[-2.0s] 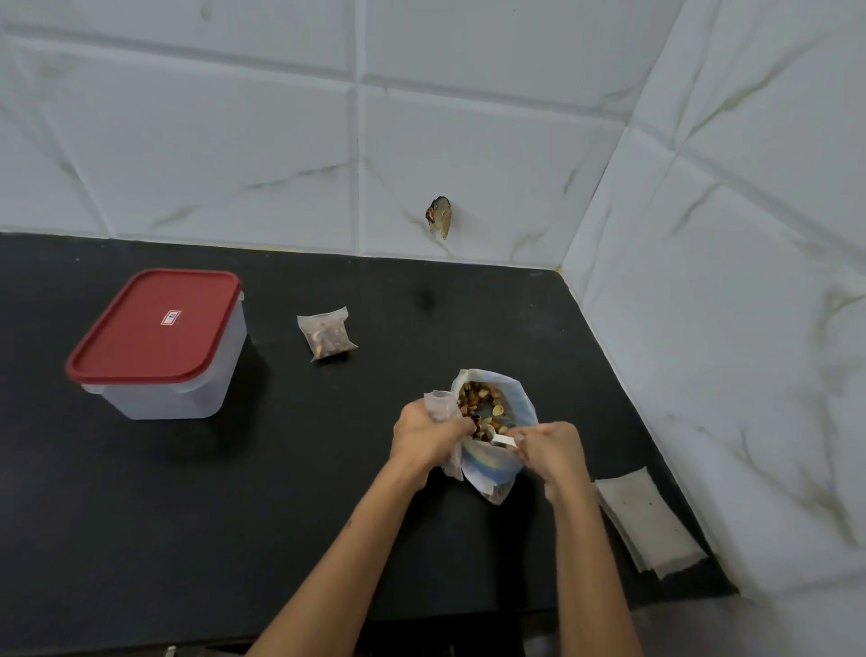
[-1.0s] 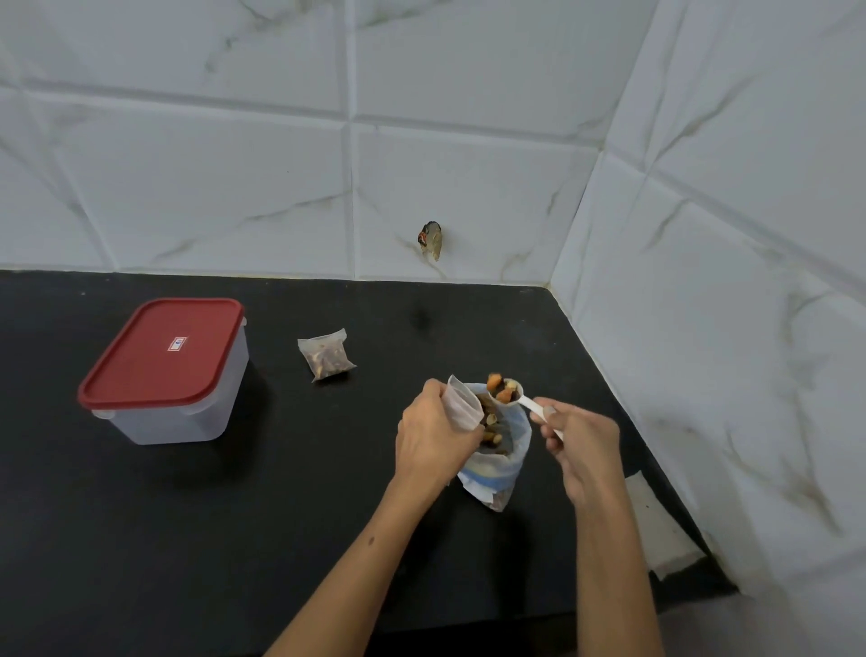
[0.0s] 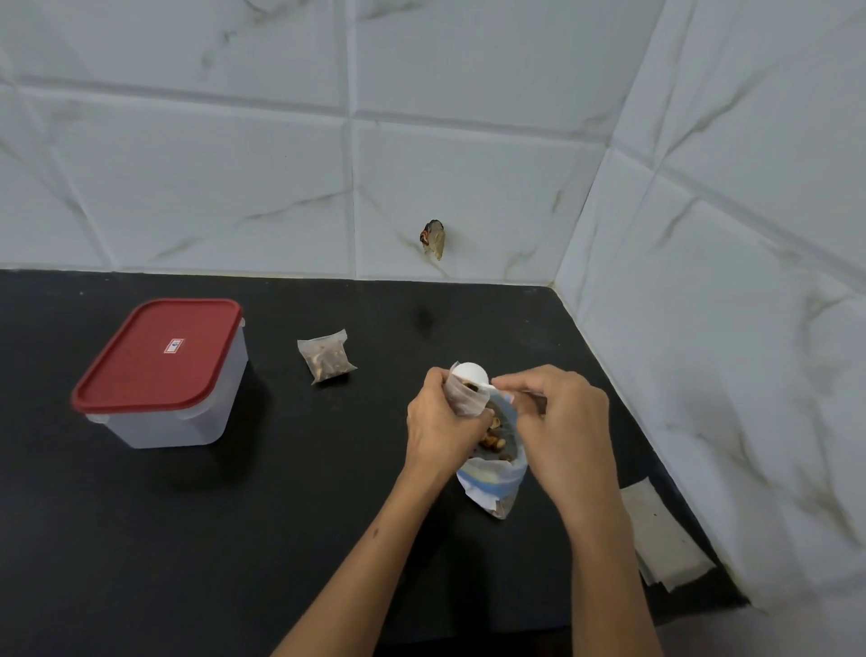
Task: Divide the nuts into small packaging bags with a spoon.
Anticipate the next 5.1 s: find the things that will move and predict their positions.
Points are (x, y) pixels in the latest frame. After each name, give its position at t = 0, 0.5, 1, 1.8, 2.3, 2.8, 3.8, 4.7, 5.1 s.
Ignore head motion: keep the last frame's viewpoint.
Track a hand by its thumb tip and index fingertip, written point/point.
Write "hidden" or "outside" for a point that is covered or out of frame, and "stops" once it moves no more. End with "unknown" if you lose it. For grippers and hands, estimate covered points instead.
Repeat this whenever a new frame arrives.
white plastic spoon: (482, 379) (481, 372) (511, 413) (491, 432) (498, 426) (489, 369) (468, 378) (478, 432) (478, 433)
small translucent packaging bag: (464, 400) (460, 391) (437, 397) (437, 414) (440, 418) (455, 385) (450, 389) (426, 403) (402, 392)
left hand: (488, 409)/(464, 391) (491, 388)/(461, 373) (459, 403)/(431, 385) (463, 423)/(456, 409) (471, 420)/(448, 403) (475, 397)/(453, 375) (483, 389)/(448, 368) (410, 343)/(429, 378) (367, 327)/(409, 365)
right hand: (517, 383)/(501, 371) (507, 372)/(490, 353) (524, 409)/(521, 396) (507, 432)/(499, 425) (515, 440)/(513, 427) (512, 375)/(505, 354) (494, 378)/(475, 363) (491, 423)/(492, 416) (421, 374)/(409, 372)

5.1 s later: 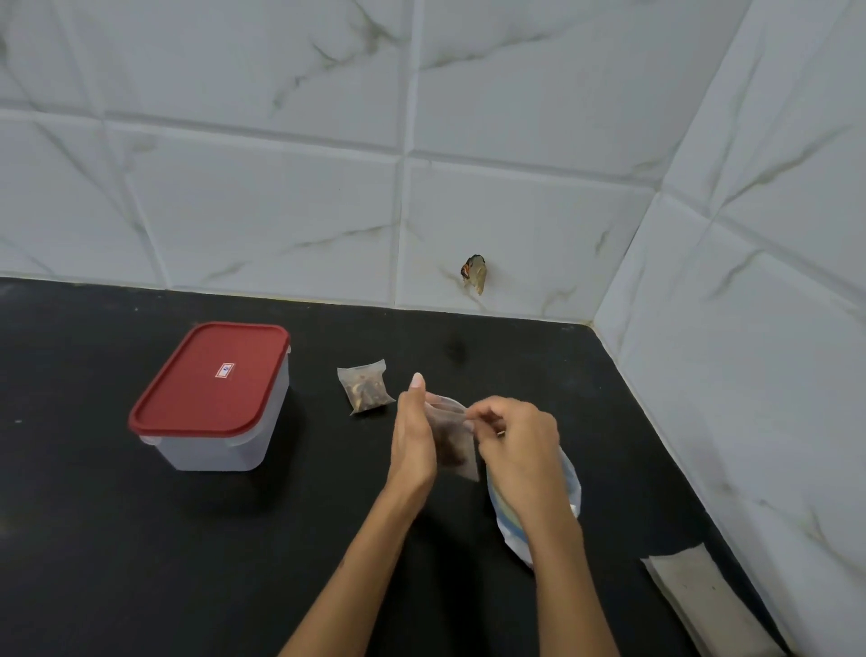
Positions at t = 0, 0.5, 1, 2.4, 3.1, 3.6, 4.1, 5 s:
small translucent packaging bag: (452, 436) (464, 432) (454, 431) (390, 422) (388, 431) (374, 436) (371, 412) (369, 410)
left hand: (421, 368)/(457, 407) (461, 394)/(454, 392) (441, 392)/(450, 396) (382, 386)/(385, 387) (384, 401)/(391, 400) (347, 405)/(367, 412) (344, 379)/(351, 388) (343, 386)/(341, 381)
right hand: (472, 418)/(459, 415) (487, 406)/(476, 388) (474, 399)/(467, 402) (410, 385)/(403, 386) (398, 398)/(392, 400) (386, 399)/(374, 410) (390, 376)/(390, 397) (388, 389)/(393, 395)

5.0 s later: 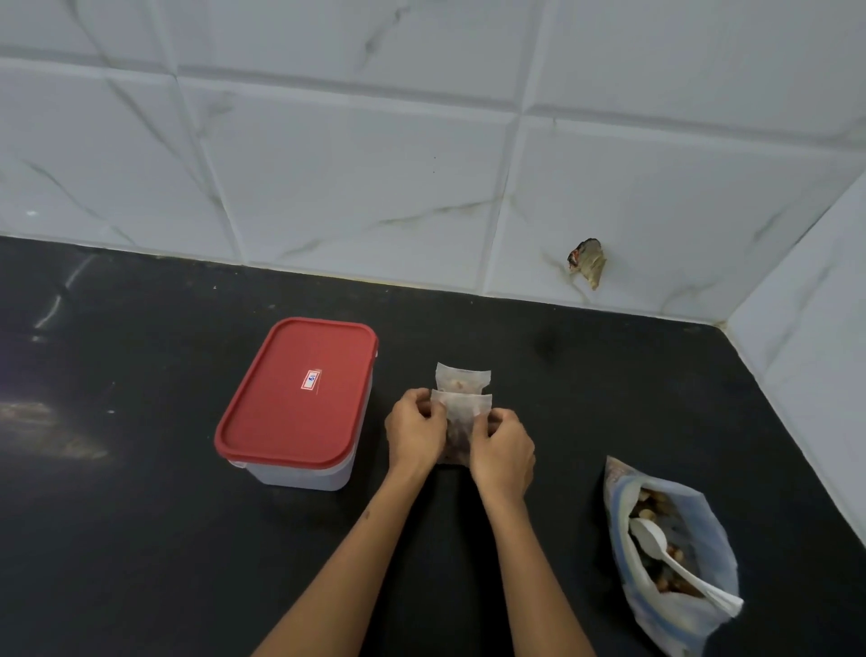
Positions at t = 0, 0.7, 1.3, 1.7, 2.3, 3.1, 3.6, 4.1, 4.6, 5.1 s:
white plastic spoon: (670, 559) (670, 559) (670, 559) (670, 559) (670, 559) (670, 559) (670, 559) (670, 559) (701, 521) (678, 516)
small translucent packaging bag: hidden hidden outside outside (567, 462) (554, 464) (565, 485) (588, 489) (627, 477) (610, 471)
left hand: (434, 399)/(430, 390) (838, 565)/(833, 574) outside outside (652, 517)/(581, 404) (579, 495)/(555, 419) (584, 496)/(574, 444) (624, 507)/(595, 448) (662, 494)/(639, 443) (659, 492)/(619, 456)
right hand: (487, 407)/(489, 411) outside outside outside (590, 479)/(579, 469) (582, 462)/(562, 447) (547, 496)/(542, 460) (690, 544)/(688, 536) (712, 521)/(718, 519) (687, 506)/(697, 505)

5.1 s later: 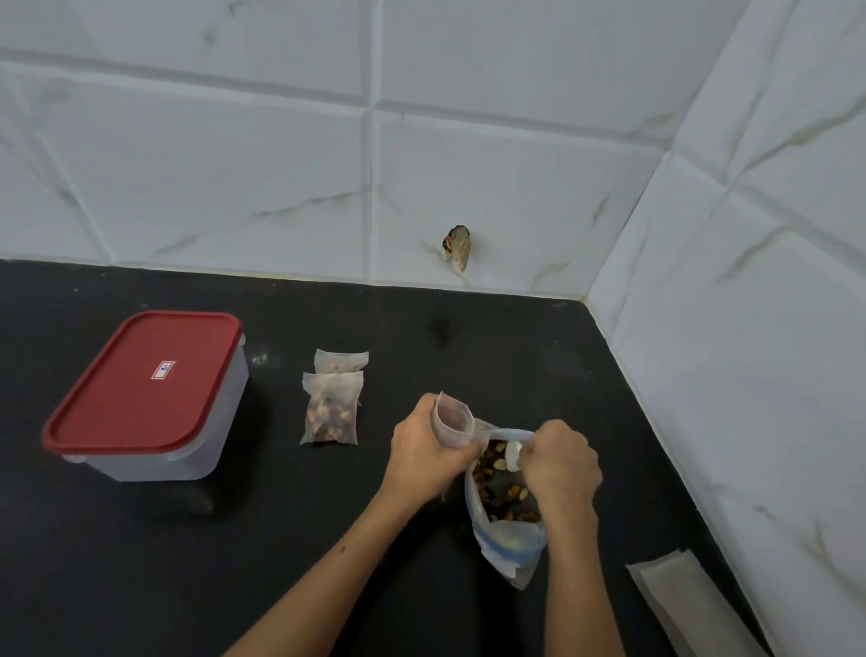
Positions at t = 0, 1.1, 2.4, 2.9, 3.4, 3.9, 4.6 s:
white plastic spoon: (514, 456) (503, 476) (471, 419) (538, 460) (507, 455) (534, 458) (540, 472)
small translucent packaging bag: (453, 424) (452, 447) (465, 412) (452, 425) (455, 430) (438, 431) (488, 402)
large blue and white bag of nuts: (506, 501) (501, 504) (502, 503) (502, 503) (493, 488) (512, 487) (512, 486)
left hand: (491, 436)/(462, 410) (481, 468)/(471, 436) (501, 431)/(470, 396) (476, 443)/(452, 414) (474, 451)/(477, 430) (473, 415)/(450, 412) (503, 414)/(496, 407)
right hand: (524, 448)/(532, 446) (517, 474)/(509, 475) (502, 413)/(486, 397) (551, 465)/(546, 440) (518, 468)/(515, 448) (547, 464)/(544, 440) (550, 477)/(544, 455)

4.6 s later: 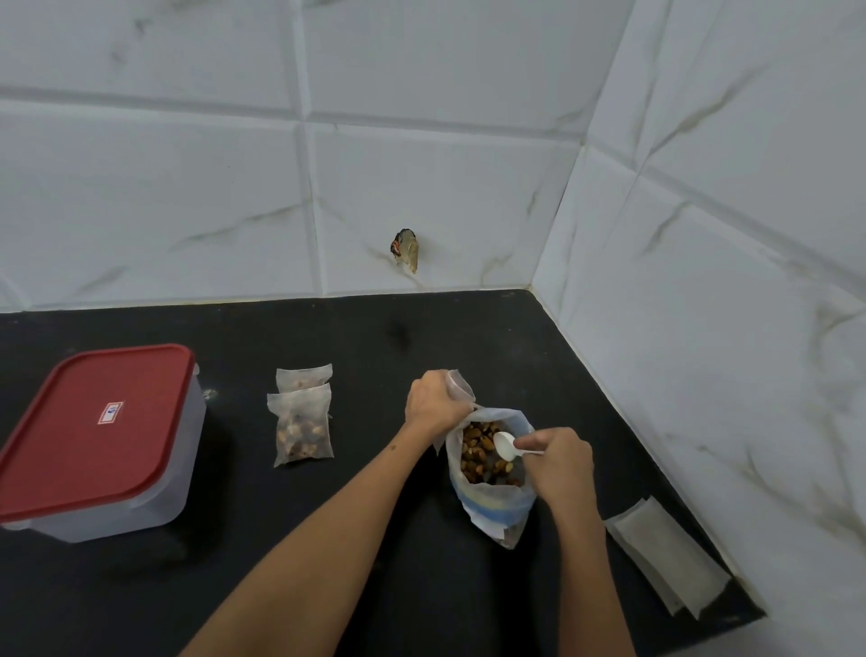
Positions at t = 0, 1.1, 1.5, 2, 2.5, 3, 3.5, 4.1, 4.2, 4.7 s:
white plastic spoon: (516, 450) (514, 453) (491, 459) (492, 458) (522, 429) (473, 435) (520, 454) (492, 474) (493, 475) (502, 479)
small translucent packaging bag: (457, 394) (419, 407) (426, 473) (437, 475) (456, 448) (451, 448) (430, 464) (443, 502) (451, 500) (452, 505)
large blue and white bag of nuts: (491, 470) (485, 474) (483, 477) (492, 480) (495, 499) (495, 499) (495, 499) (490, 495) (492, 495) (498, 497)
left hand: (473, 404)/(466, 398) (455, 405)/(417, 388) (460, 472)/(441, 450) (469, 475)/(457, 452) (468, 441)/(450, 434) (484, 463)/(457, 439) (456, 476)/(433, 451) (472, 497)/(463, 477) stops
right hand: (525, 454)/(516, 436) (525, 450)/(523, 438) (503, 442)/(508, 447) (509, 469)/(495, 458) (538, 441)/(528, 422) (505, 453)/(479, 425) (534, 458)/(523, 436) (505, 460)/(512, 457) (505, 463)/(513, 460) (520, 494)/(503, 479)

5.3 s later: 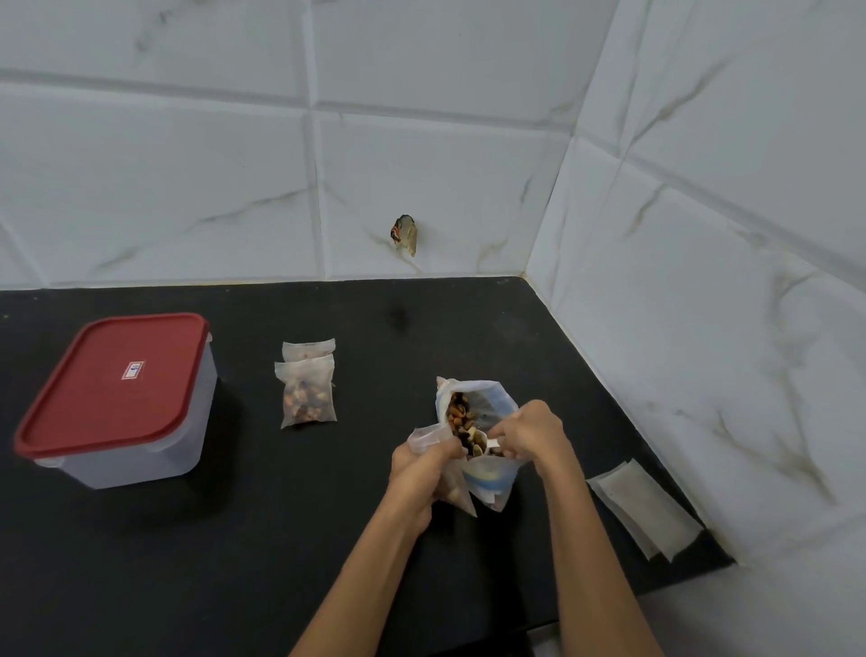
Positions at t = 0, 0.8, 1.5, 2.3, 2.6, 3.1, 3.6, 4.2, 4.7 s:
white plastic spoon: (487, 443) (501, 436) (512, 442) (518, 393) (502, 389) (495, 372) (517, 397) hidden hidden
small translucent packaging bag: (442, 463) (432, 442) (454, 425) (477, 396) (484, 401) (479, 389) (465, 394) (433, 421) (428, 432)
left hand: (464, 454)/(456, 437) (469, 444)/(442, 433) (474, 431)/(451, 412) (501, 410)/(480, 384) (504, 409)/(480, 391) (506, 397)/(481, 376) (503, 411)/(468, 369) (421, 385)/(435, 377) (424, 397)/(433, 403)
right hand: (493, 434)/(499, 430) (521, 445)/(505, 431) (521, 444)/(519, 441) (541, 401)/(522, 382) (527, 409)/(514, 386) (509, 394)/(509, 376) (533, 405)/(528, 385) (445, 404)/(448, 396) (464, 402)/(462, 399)

